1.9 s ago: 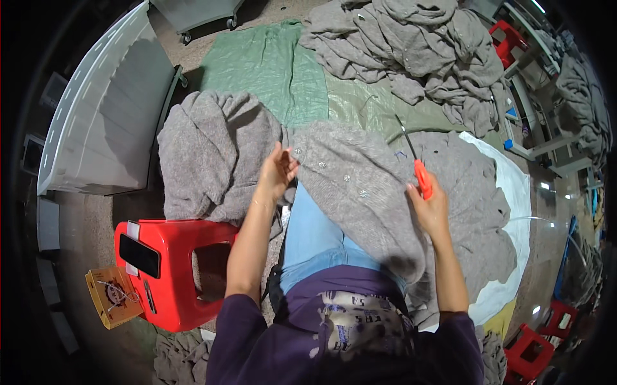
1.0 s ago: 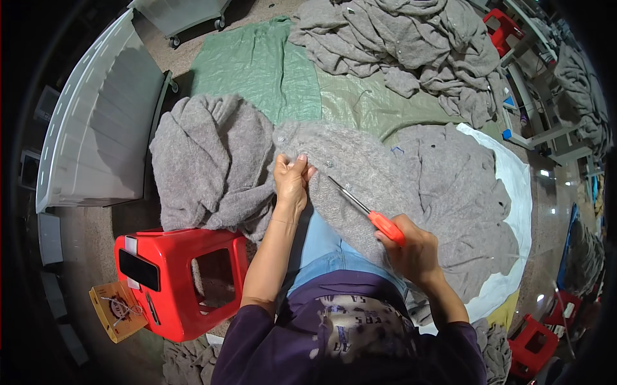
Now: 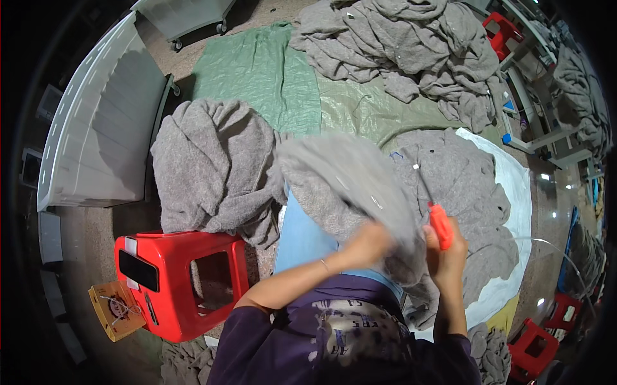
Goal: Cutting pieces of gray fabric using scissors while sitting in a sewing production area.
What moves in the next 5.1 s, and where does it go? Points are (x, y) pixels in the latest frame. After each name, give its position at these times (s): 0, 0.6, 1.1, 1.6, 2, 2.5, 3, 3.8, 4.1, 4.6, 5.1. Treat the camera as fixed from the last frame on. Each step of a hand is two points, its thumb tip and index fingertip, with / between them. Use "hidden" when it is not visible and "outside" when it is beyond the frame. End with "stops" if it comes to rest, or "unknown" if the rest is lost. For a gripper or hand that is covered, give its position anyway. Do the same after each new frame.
orange air gun with metal nozzle: (440, 225) (435, 218) (446, 202) (465, 201) (404, 225) (468, 234) (470, 189) (463, 106) hidden (440, 261) (409, 170)
gray knit sweater: (349, 188) (344, 202) (272, 141) (153, 142) (214, 163) stops
gray knit sweater: (463, 197) (463, 197) (463, 197) (463, 197) (463, 197) (488, 216) (497, 230) (346, 117) (404, 57) (381, 218) (374, 224)
left hand: (374, 245)/(382, 241) (308, 249)/(304, 214) (99, 47)/(106, 42) (52, 200)/(47, 195) (231, 199)/(232, 195) (377, 236)/(380, 229) (410, 209)/(411, 191) (144, 36)/(164, 15) unknown
right hand: (421, 228)/(431, 226) (423, 219)/(428, 220) (430, 206)/(435, 194) (458, 201)/(469, 192) (396, 233)/(413, 218) (446, 239)/(449, 233) (445, 193)/(451, 180) (453, 129)/(465, 97) unknown

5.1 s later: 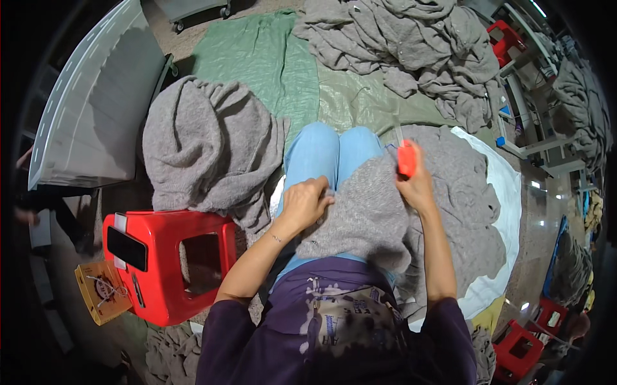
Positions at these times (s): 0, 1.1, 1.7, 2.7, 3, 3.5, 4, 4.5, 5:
orange air gun with metal nozzle: (407, 159) (357, 220) (342, 231) (385, 215) (402, 170) (401, 179) (493, 216) (564, 273) hidden
gray knit sweater: (368, 212) (343, 164) (345, 169) (350, 183) (388, 207) (415, 211) (429, 213) (463, 243) (492, 250)
left hand: (330, 197)/(320, 190) (279, 141)/(291, 144) (280, 160)/(287, 159) (333, 265)/(346, 257) (375, 280)/(393, 268) (349, 186)/(350, 186) (404, 192)/(409, 172) (418, 189)/(425, 182) (441, 233)/(437, 215)
right hand: (402, 173)/(410, 143) (356, 227)/(359, 204) (336, 239)/(353, 236) (374, 217)/(378, 206) (390, 176)/(404, 155) (383, 187)/(398, 181) (469, 223)/(477, 207) (539, 261)/(552, 246) (579, 258)/(592, 245)

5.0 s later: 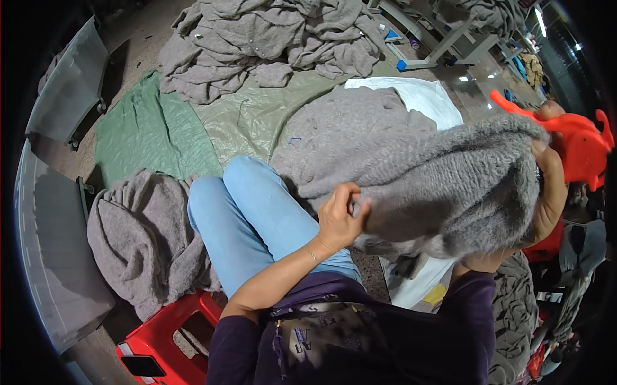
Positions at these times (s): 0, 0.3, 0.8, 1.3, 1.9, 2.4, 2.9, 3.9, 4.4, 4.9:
orange air gun with metal nozzle: (580, 147) (596, 169) (561, 78) (550, 127) (417, 178) (256, 262) (275, 270) (300, 270) (359, 195) (399, 178)
gray knit sweater: (434, 188) (438, 192) (372, 129) (288, 113) (255, 207) (249, 207) (253, 210) (252, 211) (249, 207) (180, 146)
left hand: (369, 203)/(354, 190) (348, 172)/(323, 159) (185, 77)/(188, 59) (109, 186)/(113, 159) (237, 266)/(233, 261) (205, 248)/(199, 237) (200, 257)/(203, 246) (232, 258)/(233, 268) (306, 252)/(299, 222) (65, 172)/(62, 171)
right hand: (541, 157)/(553, 127) (577, 178)/(568, 115) (532, 81)/(527, 63) (523, 135)/(516, 119) (405, 193)/(406, 188) (260, 270)/(265, 257) (277, 278)/(288, 267) (306, 278)/(314, 267) (345, 210)/(347, 206) (383, 182)/(385, 174)

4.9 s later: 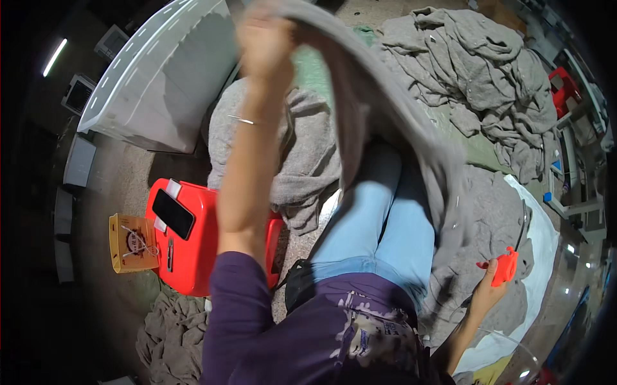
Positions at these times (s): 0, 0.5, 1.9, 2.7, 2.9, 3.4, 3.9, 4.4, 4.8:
orange air gun with metal nozzle: (504, 267) (493, 255) (508, 232) (465, 318) (449, 308) (409, 238) (398, 239) (407, 247) (413, 263)
gray knit sweater: (386, 106) (254, 125) (267, 143) stops
gray knit sweater: hidden (480, 242) (464, 259) (394, 197) (397, 208) (391, 194) (395, 197) (386, 197) (387, 196)
left hand: (292, 24)/(291, 21) (140, 145)/(142, 140) (450, 220)/(464, 210) (352, 257)/(386, 253) (351, 248)/(358, 246) (325, 143)/(342, 141) (345, 184)/(344, 171) (333, 183)/(340, 177) (352, 204)/(359, 205)
right hand: (494, 261)/(497, 257) (486, 251)/(493, 250) (497, 244)/(501, 226) (453, 333)/(459, 314) (432, 323)/(434, 314) (398, 245)/(405, 229) (395, 246)/(406, 243) (404, 257)/(415, 254) (410, 269)/(421, 268)

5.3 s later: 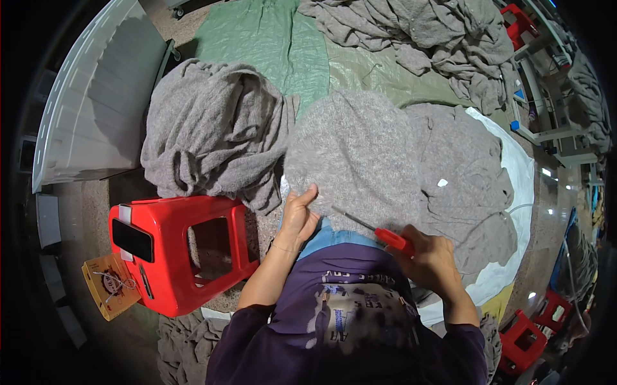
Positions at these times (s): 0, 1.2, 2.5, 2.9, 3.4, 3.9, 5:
orange air gun with metal nozzle: (393, 240) (443, 214) (511, 160) (445, 156) (395, 205) (399, 228) (444, 208)
gray knit sweater: (352, 159) (359, 157) (364, 148) (359, 159) (357, 154) (346, 152) (351, 160)
left hand: (314, 183)/(318, 172) (398, 239)/(406, 233) (129, 60)/(140, 49) (292, 134)/(287, 129) (330, 131)/(326, 136) (339, 142)/(343, 145) (296, 121)/(307, 96)
right hand: (393, 247)/(407, 240) (433, 220)/(444, 204) (480, 172)/(488, 145) (432, 160)/(440, 150) (387, 211)/(400, 210) (396, 233)/(409, 231) (434, 208)/(438, 204)

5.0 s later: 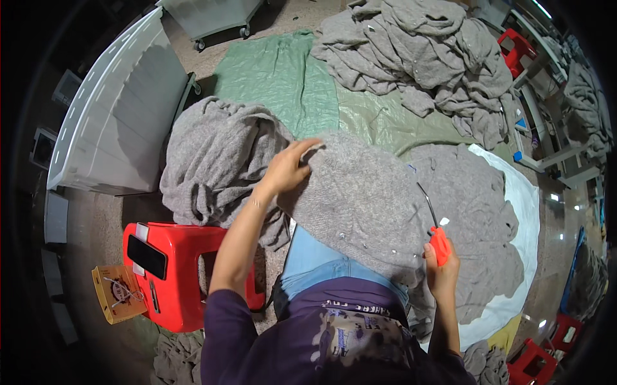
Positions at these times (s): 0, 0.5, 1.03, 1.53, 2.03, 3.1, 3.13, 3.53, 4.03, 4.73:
orange air gun with metal nozzle: (440, 245) (458, 235) (465, 235) (415, 226) (468, 231) (410, 200) (409, 213) (396, 233) (489, 159) (589, 157)
gray knit sweater: (357, 202) (308, 83) (226, 153) stops
gray knit sweater: (472, 221) (472, 221) (472, 221) (472, 221) (454, 239) (341, 206) (340, 206) (345, 199) (384, 167) (387, 84)
right hand: (430, 245)/(434, 242) (442, 229)/(446, 223) (460, 233)/(468, 228) (420, 235)/(422, 222) (466, 231)/(471, 220) (392, 211)/(412, 184) (389, 224)/(412, 198) (390, 233)/(403, 218) (485, 175)/(489, 151) (567, 158)/(590, 130)

